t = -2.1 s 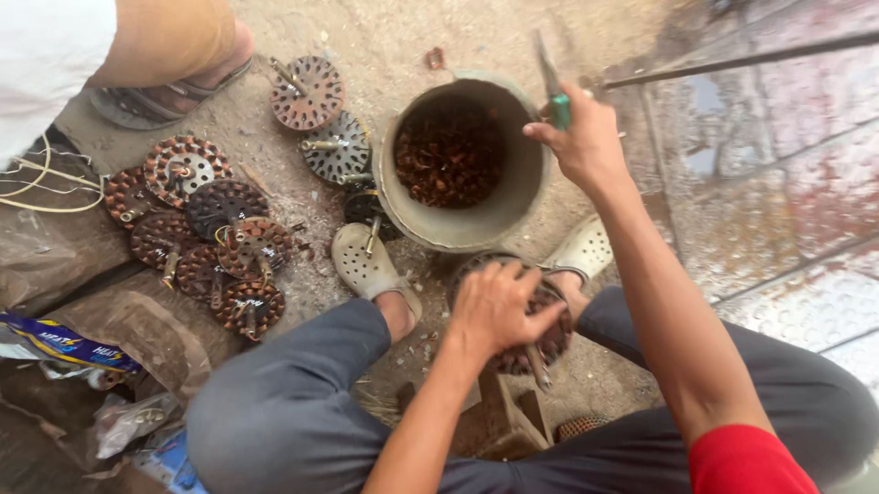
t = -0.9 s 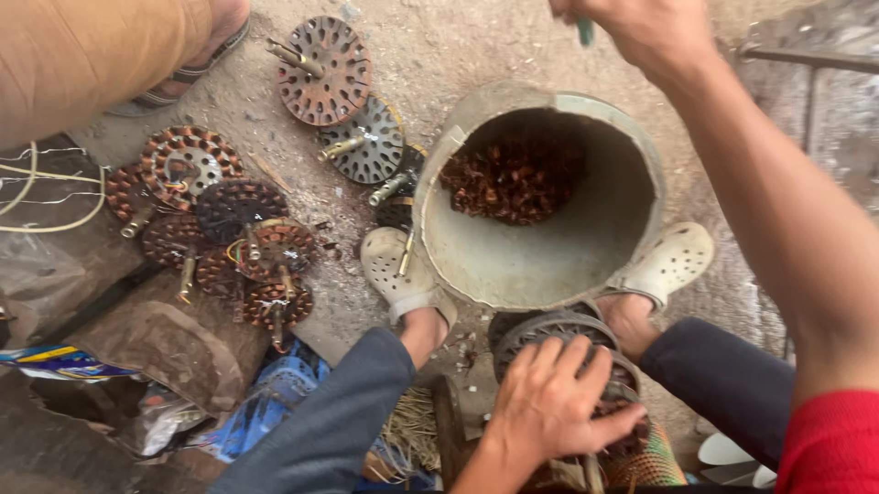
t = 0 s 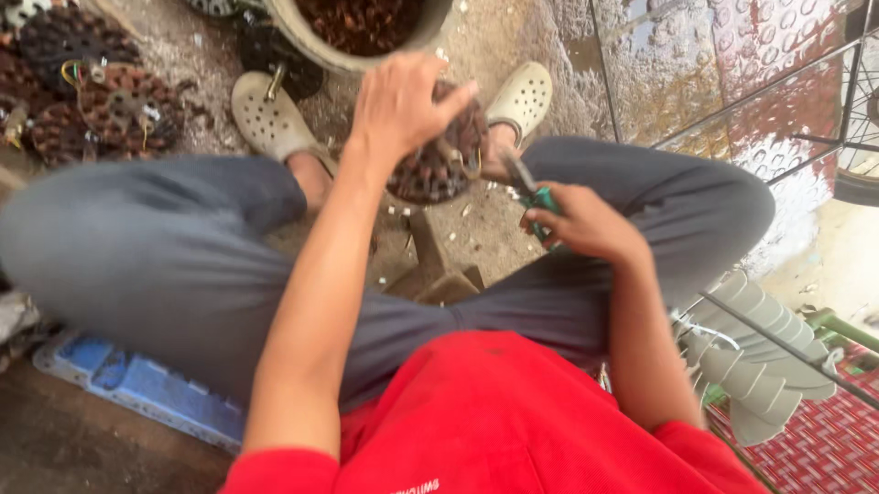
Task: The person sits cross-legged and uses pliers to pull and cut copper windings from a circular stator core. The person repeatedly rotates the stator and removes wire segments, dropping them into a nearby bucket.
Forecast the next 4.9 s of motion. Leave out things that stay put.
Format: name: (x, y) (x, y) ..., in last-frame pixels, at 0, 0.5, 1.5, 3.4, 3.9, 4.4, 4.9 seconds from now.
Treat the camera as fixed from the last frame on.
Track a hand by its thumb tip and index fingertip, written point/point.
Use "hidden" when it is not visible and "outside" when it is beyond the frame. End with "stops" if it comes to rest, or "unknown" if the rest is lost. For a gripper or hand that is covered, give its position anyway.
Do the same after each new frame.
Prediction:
green-handled pliers: (533, 196) (508, 157) (490, 142) hidden (485, 139) (485, 140) (499, 123)
round stator core with copper windings: (434, 144) (415, 115) (421, 113) hidden (405, 105) (408, 117) (416, 112)
left hand: (472, 83)/(432, 85) (424, 27)/(396, 11) (448, 66)/(416, 50) outside (421, 51)/(396, 37) (426, 50)/(399, 37) (431, 44)/(409, 45)
right hand: (528, 213)/(528, 210) (506, 178)/(511, 161) (488, 164)/(488, 150) (535, 59)/(541, 38) (489, 175)/(486, 166) (480, 171)/(499, 149) (519, 123)/(527, 117)

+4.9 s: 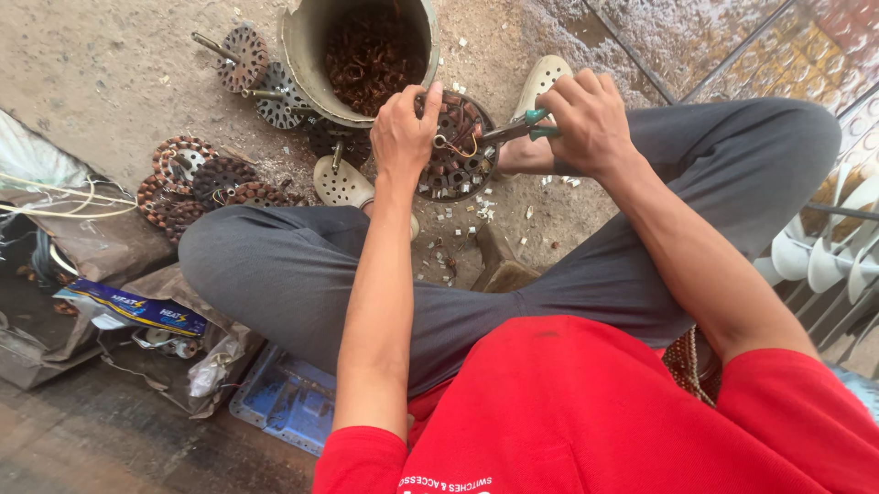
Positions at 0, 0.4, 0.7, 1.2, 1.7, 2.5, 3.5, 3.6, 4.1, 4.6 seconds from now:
green-handled pliers: (525, 126) (529, 129) (533, 145) (533, 157) (533, 140) (549, 153) (531, 153) (537, 151) (567, 135) (512, 53)
small copper wire coil piece: hidden hidden hidden hidden hidden hidden hidden (484, 111) (568, 74) hidden
left hand: (440, 87)/(428, 97) (442, 86)/(428, 94) (443, 86)/(426, 93) (442, 87)/(426, 93) (441, 83)/(430, 94) (454, 85)/(434, 91) (452, 82)/(432, 90) (452, 82)/(432, 91) (453, 78)/(434, 87) (425, 69)/(422, 77)
right hand: (544, 119)/(547, 110) (536, 143)/(545, 121) (535, 172)/(526, 143) (543, 173)/(523, 182) (542, 148)/(559, 138) (556, 173)/(544, 177) (548, 180)/(528, 143) (551, 170)/(531, 136) (564, 170)/(544, 130) (534, 90)/(514, 32)

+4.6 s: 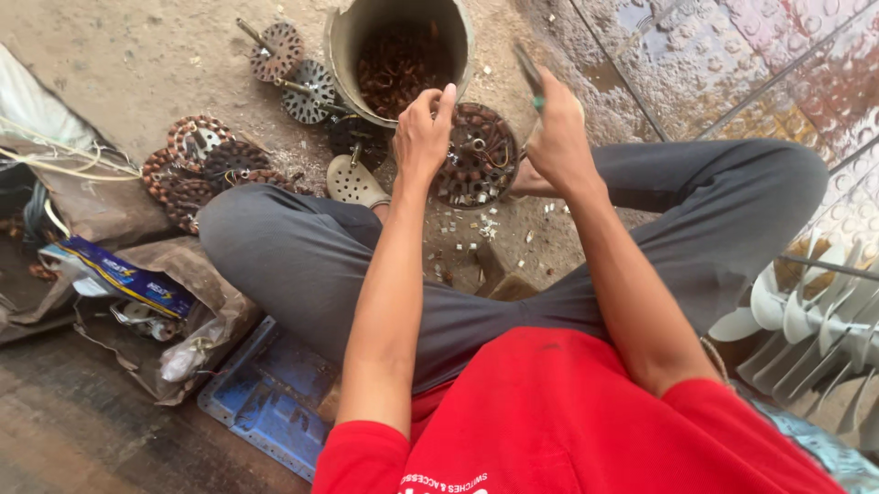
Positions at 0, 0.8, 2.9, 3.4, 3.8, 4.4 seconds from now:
green-handled pliers: (534, 85) (539, 170) (537, 214) (553, 209) (541, 104) (537, 219)
left hand: (452, 88)/(445, 97) (460, 106)/(437, 115) (492, 105)/(466, 109) (492, 104)/(462, 118) (491, 105)/(463, 120) (484, 104)/(462, 111)
right hand: (550, 121)/(539, 67) (561, 199)/(537, 165) (526, 206)/(510, 238) (540, 237)/(528, 195) (550, 127)/(540, 71) (547, 247)/(525, 211)

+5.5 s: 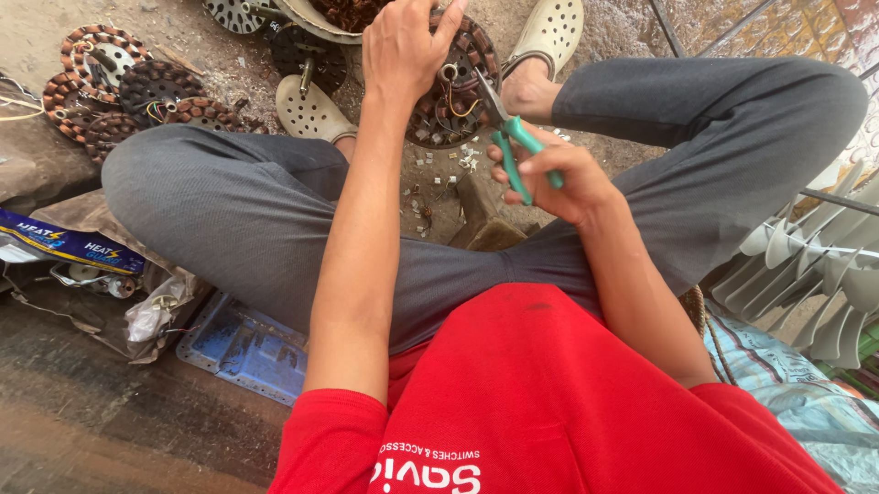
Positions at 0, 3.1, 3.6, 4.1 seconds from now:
green-handled pliers: (508, 129) (507, 119) (531, 186) (515, 101)
right hand: (521, 166)/(491, 123) (542, 129)/(533, 115) (557, 208)/(522, 177) (543, 133)/(507, 85)

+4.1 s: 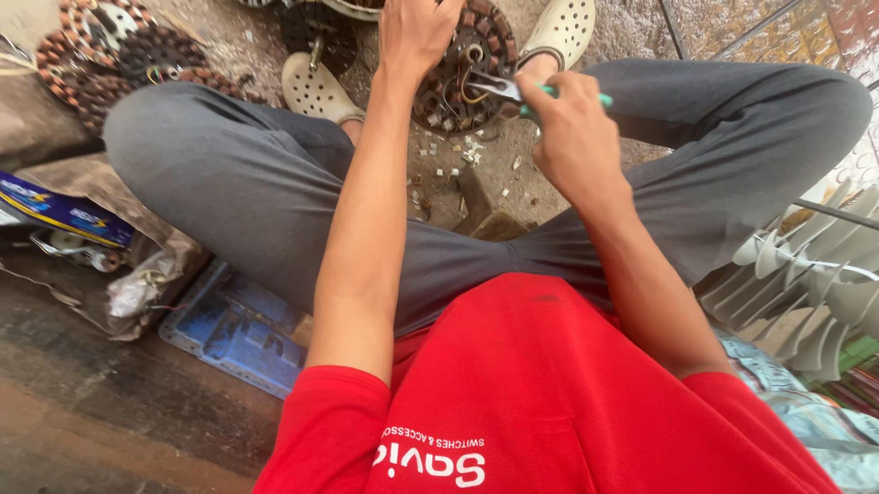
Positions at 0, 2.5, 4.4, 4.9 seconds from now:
green-handled pliers: (525, 95) (523, 101) (525, 125) (520, 106)
right hand: (551, 130)/(518, 79) (545, 125)/(538, 102) (518, 144)/(521, 131) (519, 120)/(541, 122)

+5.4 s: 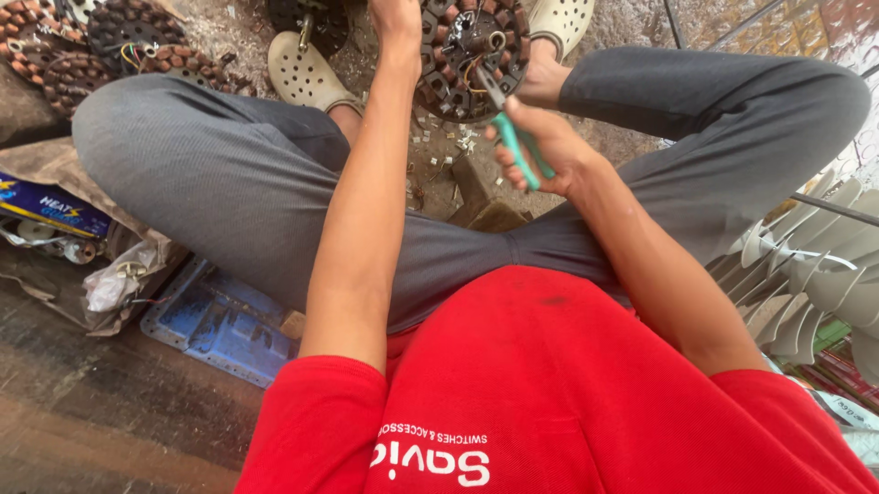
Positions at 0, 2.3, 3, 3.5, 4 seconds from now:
green-handled pliers: (504, 121) (523, 112) (519, 154) (520, 104) (505, 103)
right hand: (507, 103)/(493, 136) (519, 134)/(518, 132) (555, 181)/(523, 135) (533, 135)/(516, 91) (494, 125)/(504, 153)

